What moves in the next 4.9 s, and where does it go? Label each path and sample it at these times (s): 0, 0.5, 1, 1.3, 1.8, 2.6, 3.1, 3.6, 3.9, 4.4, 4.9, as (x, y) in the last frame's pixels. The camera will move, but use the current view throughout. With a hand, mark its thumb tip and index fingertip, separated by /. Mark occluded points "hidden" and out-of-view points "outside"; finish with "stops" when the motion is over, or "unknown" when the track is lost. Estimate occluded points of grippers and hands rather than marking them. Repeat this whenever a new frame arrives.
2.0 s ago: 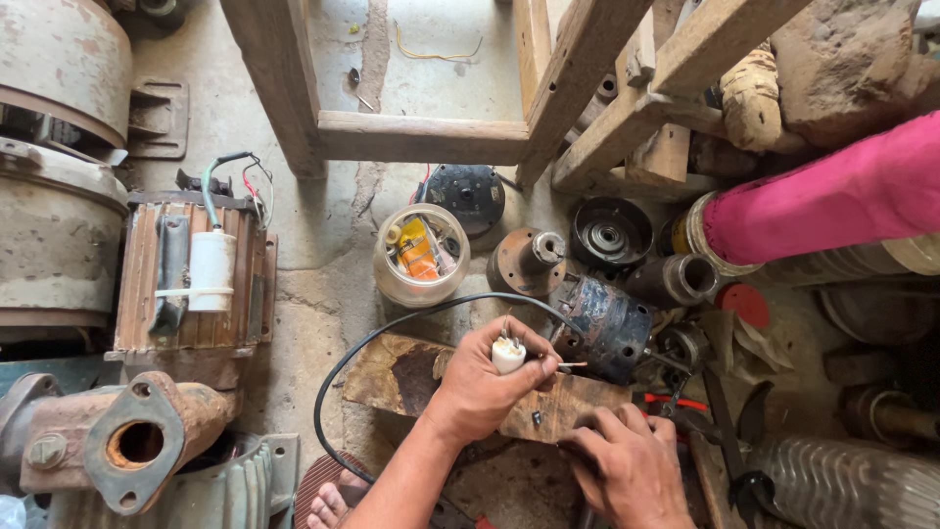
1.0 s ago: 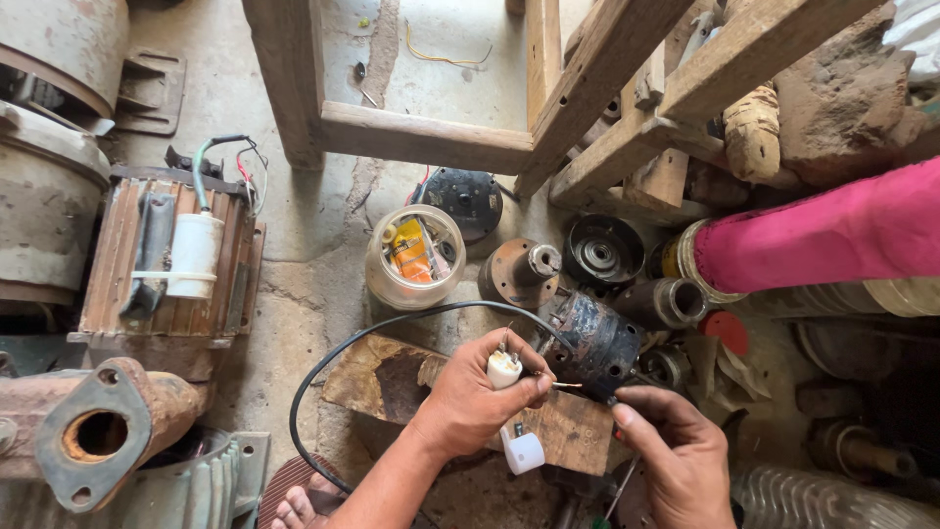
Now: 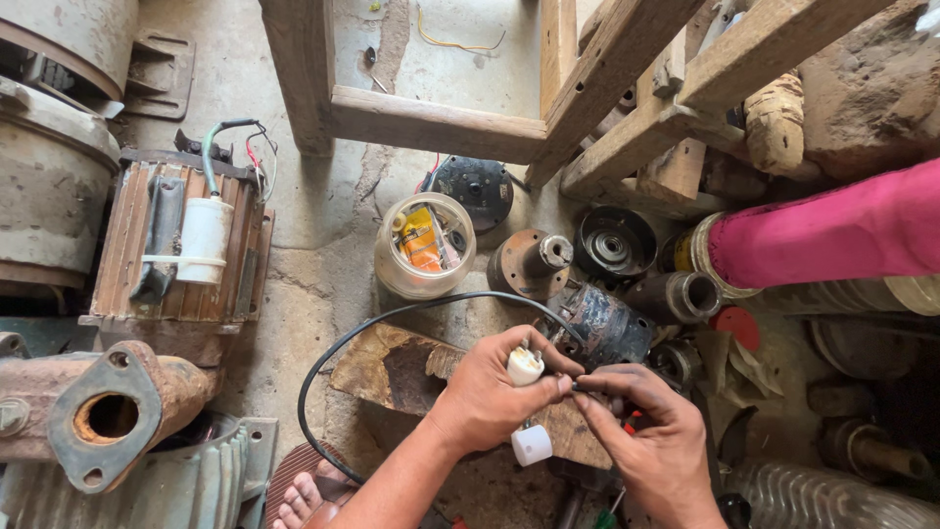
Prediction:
white cylindrical capacitor: (524, 366) (513, 373) (543, 438) (554, 442) (554, 441) (564, 428) stops
grey lead wire: hidden (577, 369) (584, 381) (590, 382) (590, 387) (608, 392) stops
small black insulating sleeve: (574, 386) hidden hidden hidden hidden (602, 416) (602, 415) (603, 415) (608, 416) (604, 410) (604, 419)
left hand: (565, 384)/(562, 372) (548, 400)/(534, 357) (550, 423)/(570, 408) (565, 426)/(582, 414) (561, 427)/(578, 419) (599, 432)/(591, 437) (600, 426)/(596, 435) (599, 428)/(593, 437) (603, 430)/(601, 433) (601, 427)/(598, 434) (597, 430)/(594, 435)
right hand: (582, 403)/(584, 384) (582, 398)/(582, 389) (585, 424)/(576, 422) (590, 433)/(582, 428) (586, 438)/(577, 438) (603, 438)/(596, 455) (618, 462)/(621, 443) (613, 458)/(620, 439) (606, 451)/(601, 447) (606, 453)/(623, 431) (615, 453)/(602, 449)

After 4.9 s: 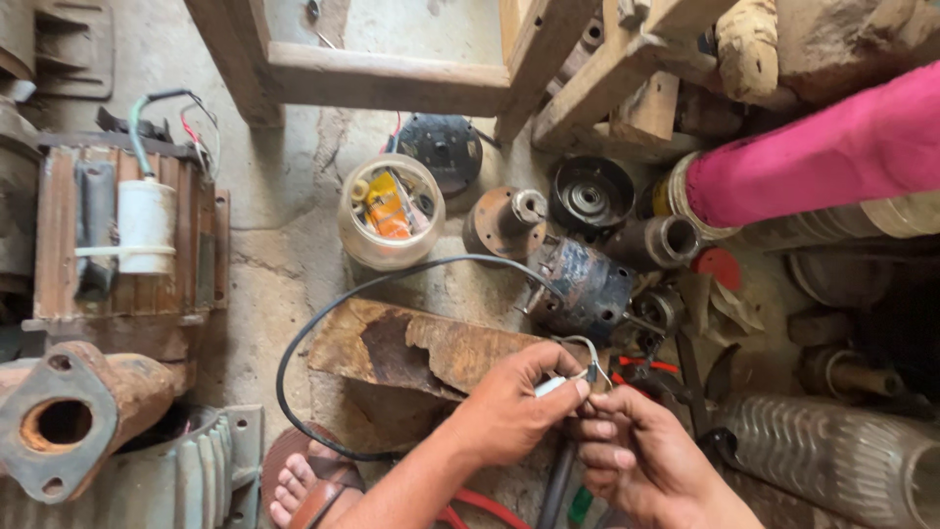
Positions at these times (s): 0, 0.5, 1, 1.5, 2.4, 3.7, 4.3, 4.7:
white cylindrical capacitor: (549, 388) (551, 388) (552, 390) (552, 390) (511, 413) (449, 385) (459, 380) (462, 383)
grey lead wire: (587, 344) (588, 344) (589, 347) (589, 346) (550, 362) hidden hidden hidden
left hand: (584, 386)/(581, 391) (584, 385)/(583, 391) (588, 389)/(583, 396) (585, 387)/(579, 391) (499, 399)/(494, 348) (479, 390)/(468, 357) (488, 386)/(479, 360) (487, 379)/(490, 363)
right hand: (604, 405)/(592, 401) (595, 412)/(606, 397) (594, 413)/(602, 400) (598, 401)/(587, 404) (557, 410)/(536, 398) (514, 372)/(506, 364) (521, 376)/(512, 364) (527, 392)/(516, 369)

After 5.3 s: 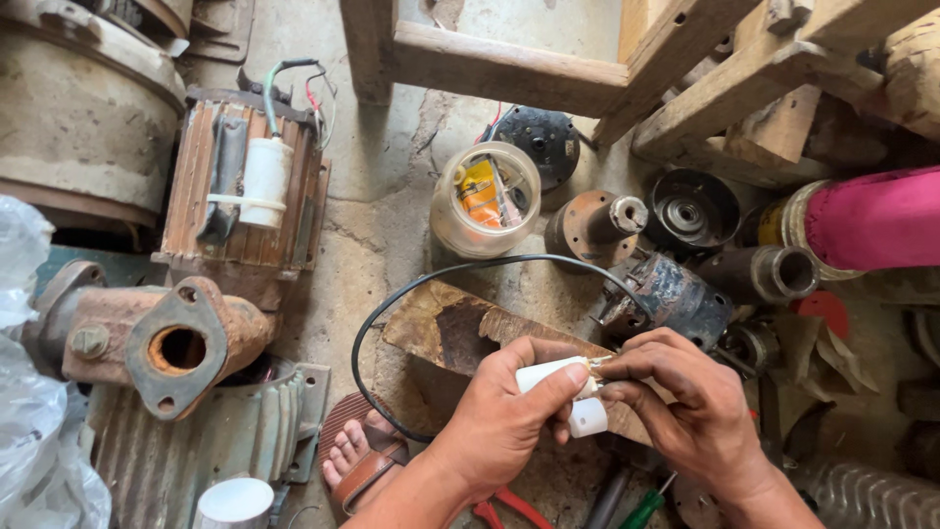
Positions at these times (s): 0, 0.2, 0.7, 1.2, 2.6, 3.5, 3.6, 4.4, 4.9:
white cylindrical capacitor: (551, 378) (557, 377) (562, 382) (561, 386) (537, 363) (554, 376) (556, 380) (563, 393) (567, 397)
white plastic cap with tab: (587, 416) (587, 416) (587, 416) (587, 416) (560, 486) (599, 491) stops
grey lead wire: hidden hidden hidden hidden (614, 344) (627, 352) (633, 353) (640, 363) (642, 364)
small black insulating sleeve: hidden hidden hidden hidden hidden (589, 371) (593, 377) (602, 389) (605, 392)
small black insulating sleeve: hidden hidden hidden hidden (592, 386) (657, 442) (696, 432) (741, 424) (705, 456)
left hand: (576, 367)/(577, 363) (585, 371)/(584, 366) (588, 378)/(595, 369) (588, 379)/(589, 368) (576, 371)/(577, 343) (587, 387)/(584, 357) (590, 391)/(588, 358) (597, 411)/(601, 380) (599, 413)/(602, 384)
right hand: (610, 390)/(611, 362) (611, 393)/(614, 367) (629, 406)/(623, 368) (619, 401)/(620, 383) (537, 480)/(560, 442) (652, 444)/(647, 426) (688, 446)/(680, 422) (765, 425)/(742, 406) (696, 467)/(722, 429)

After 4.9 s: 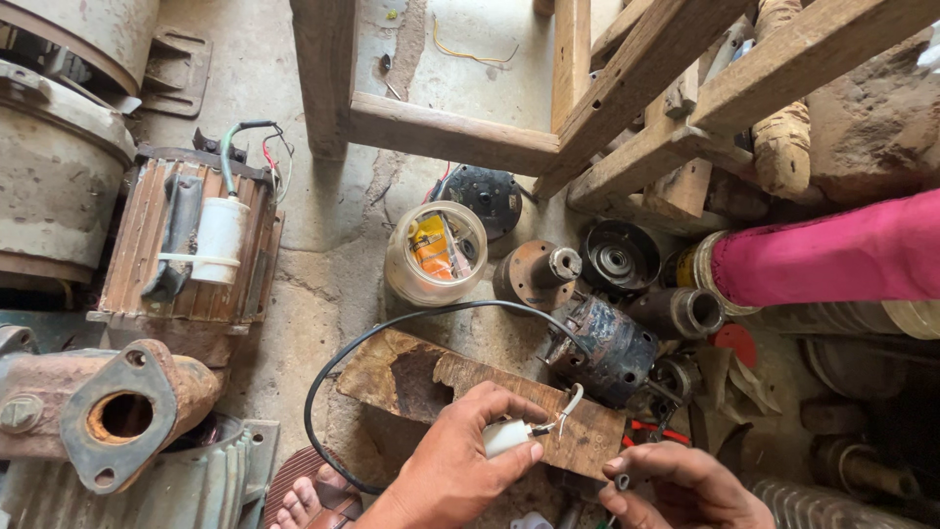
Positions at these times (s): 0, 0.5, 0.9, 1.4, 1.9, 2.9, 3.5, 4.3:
white cylindrical capacitor: (507, 438) (514, 451) (534, 469) (554, 498) (571, 502) (474, 470) (497, 481) (505, 490)
grey lead wire: (571, 403) (577, 416) (587, 424) (591, 425) (597, 421) (542, 414) (547, 419) (555, 421)
small black insulating sleeve: (540, 431) (545, 453) hidden hidden hidden hidden hidden hidden
left hand: (536, 451)/(538, 423) (540, 471)/(546, 442) (559, 489)/(566, 462) (578, 421)/(597, 456) (618, 455)/(620, 461) (501, 482)/(497, 444) (543, 500)/(516, 442) (514, 506)/(504, 447)
right hand: (623, 496)/(641, 458) (617, 455)/(608, 429) (581, 486)/(587, 480) (628, 484)/(632, 474) (643, 487)/(644, 471) (563, 475)/(541, 469) (515, 468)/(506, 466) (544, 465)/(531, 458)

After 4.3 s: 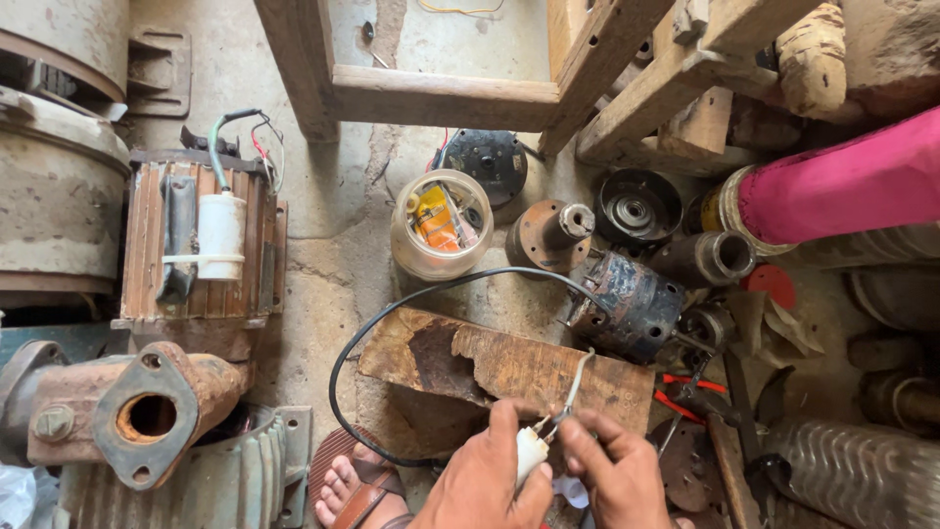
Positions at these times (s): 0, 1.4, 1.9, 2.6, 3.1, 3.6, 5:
white cylindrical capacitor: (529, 454) (550, 491) (538, 487) (543, 495) (537, 522) (561, 399) (521, 435)
grey lead wire: (577, 381) (584, 400) (580, 395) (582, 395) (588, 390) (600, 394) (581, 389)
left hand: (540, 469)/(525, 411) (562, 522)/(546, 485) (549, 514)/(533, 472) (544, 525)/(530, 482) outside/(539, 495) (601, 416)/(583, 406) (545, 455)/(541, 443)
right hand: (569, 424)/(557, 418) (588, 489)/(585, 495) (582, 472)/(568, 478) (570, 485)/(577, 479) (580, 450)/(567, 458) (590, 482)/(584, 487) (571, 515)/(566, 463)

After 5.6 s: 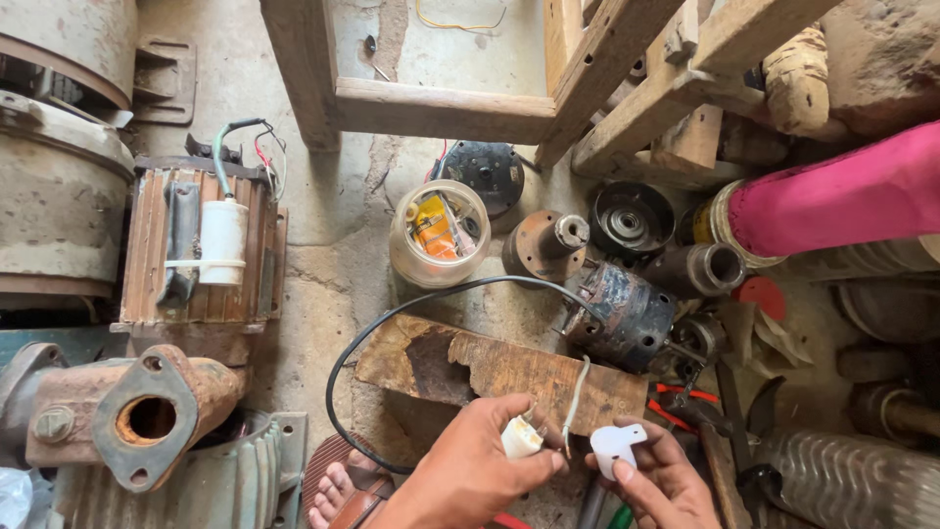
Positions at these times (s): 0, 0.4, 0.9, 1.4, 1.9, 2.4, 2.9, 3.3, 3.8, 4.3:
white cylindrical capacitor: (521, 438) (503, 446) (467, 408) (459, 403) (464, 398) (479, 403) (491, 391) (495, 374) (496, 405) (472, 452)
white plastic cap with tab: (614, 448) (609, 451) (520, 411) (505, 382) (513, 377) (524, 387) (535, 375) (545, 363) (558, 414) (532, 477)
small dark motor with black cable: (621, 316) (621, 316) (621, 316) (621, 316) (621, 316) (621, 316) (621, 316) (613, 313) (632, 328) (564, 397)
grey lead wire: (577, 392) (562, 390) (571, 364) hidden hidden hidden hidden (567, 351) (592, 392) (563, 452)
left hand: (557, 464)/(554, 452) (539, 471)/(529, 453) (519, 424)/(511, 381) (501, 404)/(492, 372) (508, 404)/(496, 375) (524, 414)/(502, 394) (536, 400)/(504, 381) (540, 375)/(514, 376) (544, 422)/(516, 396) (521, 471)/(511, 450)
right hand: (622, 466)/(621, 427) (639, 449)/(617, 408) (552, 411)/(537, 394) (547, 400)/(532, 374) (556, 393)/(541, 375) (549, 400)/(542, 378) (555, 400)/(550, 374) (675, 338)/(579, 270) (702, 356)/(606, 270) (625, 482)/(571, 372)

